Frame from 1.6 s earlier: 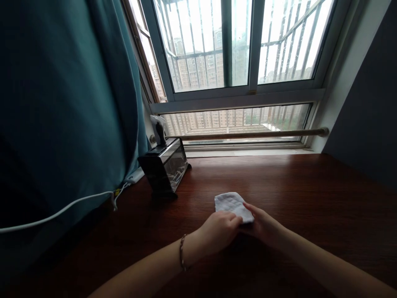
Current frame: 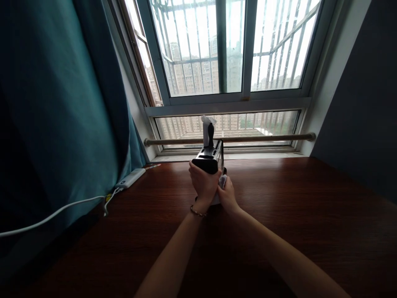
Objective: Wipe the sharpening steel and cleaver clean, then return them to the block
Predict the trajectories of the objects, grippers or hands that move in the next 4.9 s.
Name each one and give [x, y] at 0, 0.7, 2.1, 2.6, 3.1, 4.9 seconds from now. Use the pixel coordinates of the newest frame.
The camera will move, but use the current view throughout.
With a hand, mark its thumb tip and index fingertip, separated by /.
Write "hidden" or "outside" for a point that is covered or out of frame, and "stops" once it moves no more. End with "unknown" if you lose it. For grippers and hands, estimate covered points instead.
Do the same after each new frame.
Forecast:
white and black cloth: [222, 182] [254, 207] [261, 219] [254, 210] [265, 198] hidden
black-handled sharpening steel: [211, 137] [219, 133] [216, 99] [249, 127] [274, 196] [255, 210]
white-handled cleaver: [206, 132] [214, 129] stops
left hand: [218, 168]/[190, 160] [215, 148]/[202, 142] [216, 51]/[212, 63] [213, 89]/[220, 105] [238, 181]/[237, 177] [242, 231]/[238, 230]
right hand: [216, 184]/[221, 182] [257, 194]/[256, 195] [264, 204]/[261, 207] [266, 207]/[261, 201] [275, 200]/[273, 193] unknown

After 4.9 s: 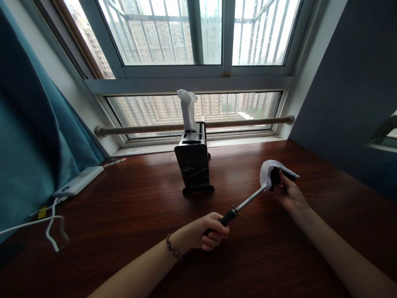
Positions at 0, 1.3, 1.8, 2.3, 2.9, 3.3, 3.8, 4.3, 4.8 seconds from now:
white and black cloth: hidden [277, 177] [278, 177] [290, 172] [242, 211] [269, 183] [290, 175] [244, 214] [250, 208]
black-handled sharpening steel: [241, 207] [246, 214] [243, 211] [237, 208] [238, 213] [241, 206] [241, 208] [241, 210] [241, 206]
left hand: [226, 235]/[222, 234] [237, 247]/[231, 244] [230, 239]/[225, 238] [224, 237]/[218, 233] [227, 241]/[228, 238] [229, 237]/[228, 233] [228, 240]/[224, 236] [227, 240]/[229, 237] [230, 238]/[228, 235]

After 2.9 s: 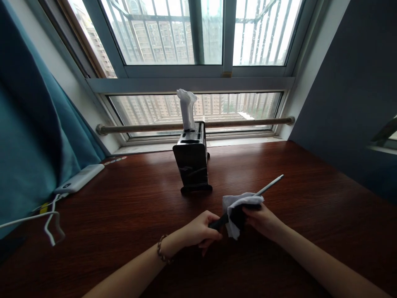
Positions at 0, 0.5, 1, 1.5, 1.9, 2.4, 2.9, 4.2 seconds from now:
white and black cloth: [239, 211] [267, 184] [289, 177] [241, 214] [248, 208] [241, 211] [235, 214] [250, 191]
black-handled sharpening steel: [235, 213] [238, 206] [238, 208] [238, 210] [239, 206] [238, 207] [226, 197] [234, 203]
left hand: [223, 240]/[224, 237] [225, 236]/[225, 232] [225, 239]/[221, 235] [224, 239]/[226, 236] [227, 237]/[225, 234] [226, 237]/[224, 233] [221, 227]/[220, 224] [227, 230]/[222, 229]
right hand: [243, 210]/[242, 203] [270, 176]/[275, 182] [295, 171]/[291, 170] [246, 211]/[241, 203] [252, 203]/[246, 196] unknown

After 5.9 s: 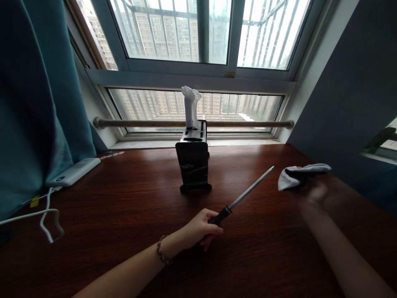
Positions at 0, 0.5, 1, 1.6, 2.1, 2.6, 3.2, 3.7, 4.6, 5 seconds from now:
white and black cloth: [299, 175] [241, 201] [263, 179] [278, 177] [234, 203] [275, 169] [238, 202] [252, 191] [249, 199] [253, 199]
black-handled sharpening steel: [234, 204] [234, 207] [236, 206] [237, 207] [238, 209] [237, 207] [237, 206] [238, 205] [226, 195] [241, 205]
left hand: [224, 233]/[222, 231] [225, 236]/[224, 233] [225, 236]/[218, 234] [223, 238]/[217, 235] [225, 239]/[220, 236] [224, 235]/[221, 232] [223, 236]/[223, 233] [225, 235]/[221, 231] [224, 222]/[218, 222] [230, 232]/[227, 230]
right hand: [308, 178]/[303, 169] [240, 215]/[230, 200] [261, 183]/[258, 179] [284, 175]/[277, 172] [243, 204]/[232, 201] [285, 175]/[277, 166] [241, 211]/[236, 210] [258, 197]/[255, 196] [247, 195]/[242, 192] [258, 191]/[251, 191]

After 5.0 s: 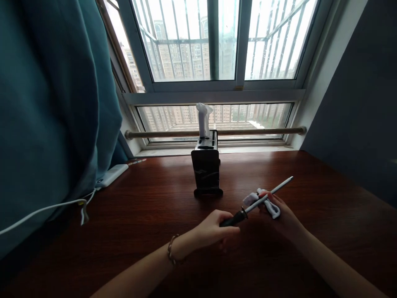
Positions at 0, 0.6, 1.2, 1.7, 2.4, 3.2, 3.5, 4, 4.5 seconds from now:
black-handled sharpening steel: [251, 208] [215, 162] [172, 81] [181, 91] [211, 116] [208, 125] stops
left hand: [240, 231]/[237, 231] [193, 145]/[190, 147] [151, 42]/[152, 52] [172, 58]/[171, 65] [221, 96]/[214, 98] [214, 130]/[205, 131] [199, 116]/[197, 118] [214, 116]/[210, 114] [202, 122]/[204, 119]

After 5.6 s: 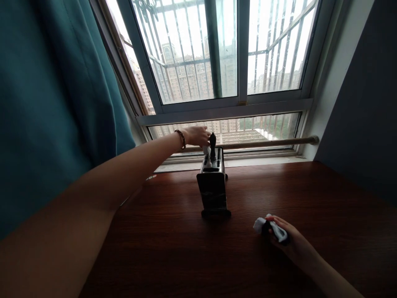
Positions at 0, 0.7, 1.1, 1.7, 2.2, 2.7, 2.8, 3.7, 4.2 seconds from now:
white and black cloth: [270, 229] [270, 229] [269, 231] [267, 254] [285, 209] [256, 235] [262, 224] [280, 205] [263, 224]
white-handled cleaver: [206, 149] [195, 115] [181, 88] [274, 167] [262, 222] [265, 223] [263, 221] [263, 235] [259, 231]
left hand: [202, 145]/[204, 150] [184, 97]/[188, 103] [164, 94]/[160, 89] [257, 181]/[252, 189] [253, 238]/[246, 241] [249, 241]/[246, 249] stops
right hand: [274, 220]/[269, 218] [274, 220]/[269, 218] [272, 221]/[268, 219] [272, 259]/[259, 232] [288, 224]/[284, 201] [274, 241]/[255, 225] [279, 233]/[260, 218] [283, 214]/[277, 201] [273, 235]/[263, 219]

